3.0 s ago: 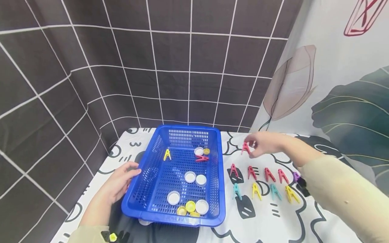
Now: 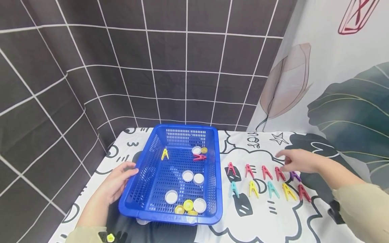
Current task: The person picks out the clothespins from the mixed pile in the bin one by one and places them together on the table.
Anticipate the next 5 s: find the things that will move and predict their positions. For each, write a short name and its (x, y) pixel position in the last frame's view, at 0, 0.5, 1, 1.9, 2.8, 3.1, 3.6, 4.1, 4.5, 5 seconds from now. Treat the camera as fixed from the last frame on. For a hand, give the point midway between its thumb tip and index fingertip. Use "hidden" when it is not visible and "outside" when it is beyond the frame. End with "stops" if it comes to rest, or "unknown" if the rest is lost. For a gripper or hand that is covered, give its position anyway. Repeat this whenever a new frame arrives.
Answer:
red clothespin: (200, 158) (200, 158) (200, 158) (200, 158) (190, 158) (186, 158) (183, 161) (181, 160) (179, 156) (184, 149)
right hand: (281, 166) (236, 148) (213, 143) (193, 148) (193, 163) (190, 164) (188, 168) (185, 165) (181, 157) (187, 151)

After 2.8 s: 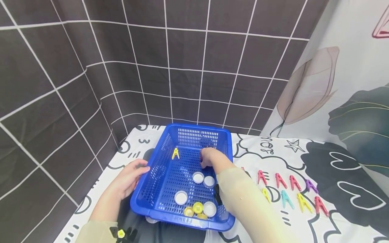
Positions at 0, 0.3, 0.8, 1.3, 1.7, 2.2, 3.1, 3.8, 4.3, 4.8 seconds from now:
red clothespin: (201, 160) (197, 159) (194, 162) (192, 161) (190, 157) (197, 151) (244, 162) (251, 198) (254, 207) (249, 218)
right hand: (204, 165) (201, 166) (199, 170) (196, 166) (192, 158) (200, 153) (248, 164) (254, 202) (257, 214) (257, 226)

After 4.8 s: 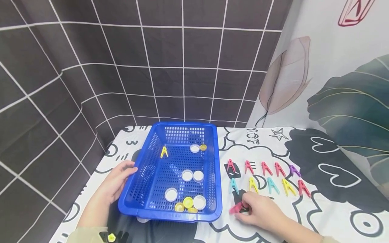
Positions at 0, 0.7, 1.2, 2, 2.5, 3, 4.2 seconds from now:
right hand: (244, 215) (238, 213) (239, 211) (239, 192) (217, 157) (189, 147) (173, 147)

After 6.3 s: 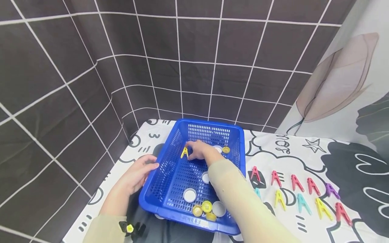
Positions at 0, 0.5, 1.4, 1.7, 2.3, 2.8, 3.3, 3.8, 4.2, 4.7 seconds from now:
yellow clothespin: (185, 153) (184, 155) (189, 138) (199, 132) (220, 137) (243, 146) (261, 158) (272, 174) (278, 192) (283, 209)
right hand: (188, 154) (187, 156) (194, 138) (204, 133) (225, 138) (249, 149) (267, 162) (278, 178) (284, 196) (289, 214)

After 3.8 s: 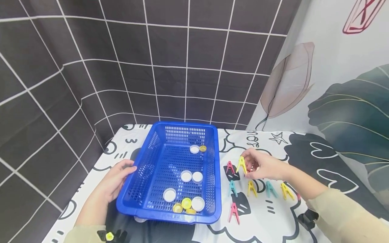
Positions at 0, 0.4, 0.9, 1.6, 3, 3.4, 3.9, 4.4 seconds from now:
yellow clothespin: (242, 165) (248, 180) (253, 195) (254, 208) stops
right hand: (247, 168) (253, 183) (258, 199) (259, 212) (258, 214) (259, 213) (263, 202) (268, 197)

